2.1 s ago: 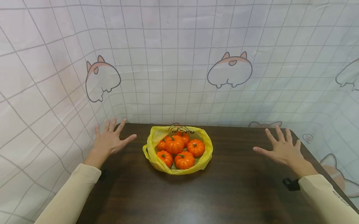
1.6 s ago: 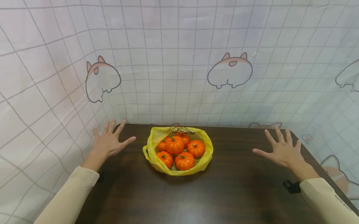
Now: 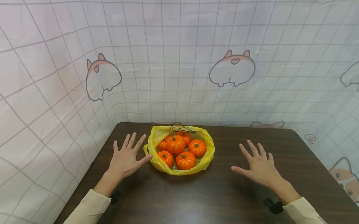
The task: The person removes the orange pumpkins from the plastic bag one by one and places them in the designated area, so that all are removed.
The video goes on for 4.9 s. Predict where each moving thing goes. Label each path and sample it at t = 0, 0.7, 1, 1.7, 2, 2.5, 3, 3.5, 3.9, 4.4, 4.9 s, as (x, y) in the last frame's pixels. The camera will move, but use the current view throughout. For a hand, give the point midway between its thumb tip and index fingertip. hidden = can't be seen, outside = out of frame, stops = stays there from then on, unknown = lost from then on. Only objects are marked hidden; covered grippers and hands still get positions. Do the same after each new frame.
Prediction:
small orange pumpkin: (176, 144) (176, 144) (176, 144) (176, 144) (176, 144) (176, 144) (175, 143) (175, 142) (179, 142) (188, 140) (197, 136)
left hand: (149, 144) (154, 136) (153, 133) (154, 133) (154, 132) (156, 131) (156, 132) (155, 133) (155, 134) stops
right hand: (233, 154) (207, 148) (198, 146) (183, 140) (180, 139) (178, 139) (177, 140) (177, 140) (181, 140) (189, 139) (199, 134)

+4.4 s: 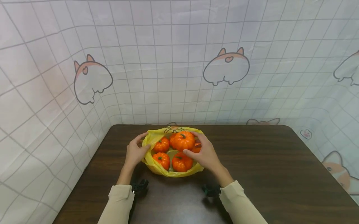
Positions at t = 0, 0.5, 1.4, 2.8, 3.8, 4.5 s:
small orange pumpkin: (185, 141) (193, 136) (214, 131) (221, 140) (220, 139) (220, 137)
right hand: (186, 140) (195, 135) (215, 130) (222, 138) (220, 137) (220, 135)

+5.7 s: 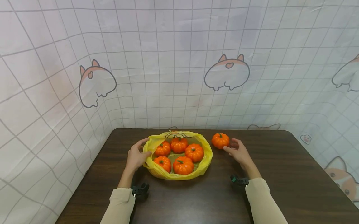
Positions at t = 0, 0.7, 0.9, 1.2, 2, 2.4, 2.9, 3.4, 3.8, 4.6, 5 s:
right hand: (225, 142) (221, 137) (213, 138) (203, 141) (195, 146) (194, 148) (195, 150) (195, 151) (195, 151) (196, 149) (197, 146)

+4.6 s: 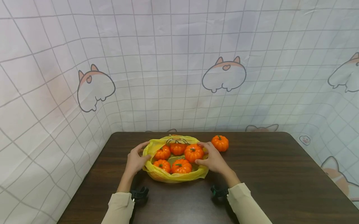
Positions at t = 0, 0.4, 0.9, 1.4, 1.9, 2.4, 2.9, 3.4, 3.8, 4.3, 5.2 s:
small orange pumpkin: (194, 153) (195, 151) (195, 150) (199, 147) (207, 142) (215, 138) (223, 136) (230, 135) (233, 136) (237, 138) (240, 145)
right hand: (195, 150) (196, 148) (196, 147) (199, 145) (207, 140) (215, 137) (222, 134) (230, 134) (233, 134) (237, 136) (239, 143)

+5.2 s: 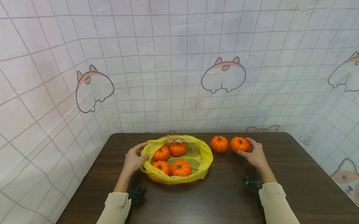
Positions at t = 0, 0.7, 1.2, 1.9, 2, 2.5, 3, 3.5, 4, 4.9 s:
right hand: (239, 143) (238, 145) (237, 144) (237, 143) (237, 143) (238, 143) (240, 143) (234, 132) (209, 138) (187, 154)

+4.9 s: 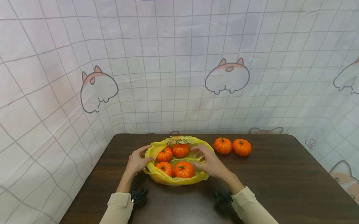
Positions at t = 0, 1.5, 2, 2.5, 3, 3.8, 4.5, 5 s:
small orange pumpkin: (185, 170) (184, 170) (185, 169) (187, 166) (190, 160) (202, 150) (215, 143) (224, 139)
right hand: (190, 155) (186, 166) (186, 165) (187, 162) (191, 157) (201, 148) (214, 141) (224, 137)

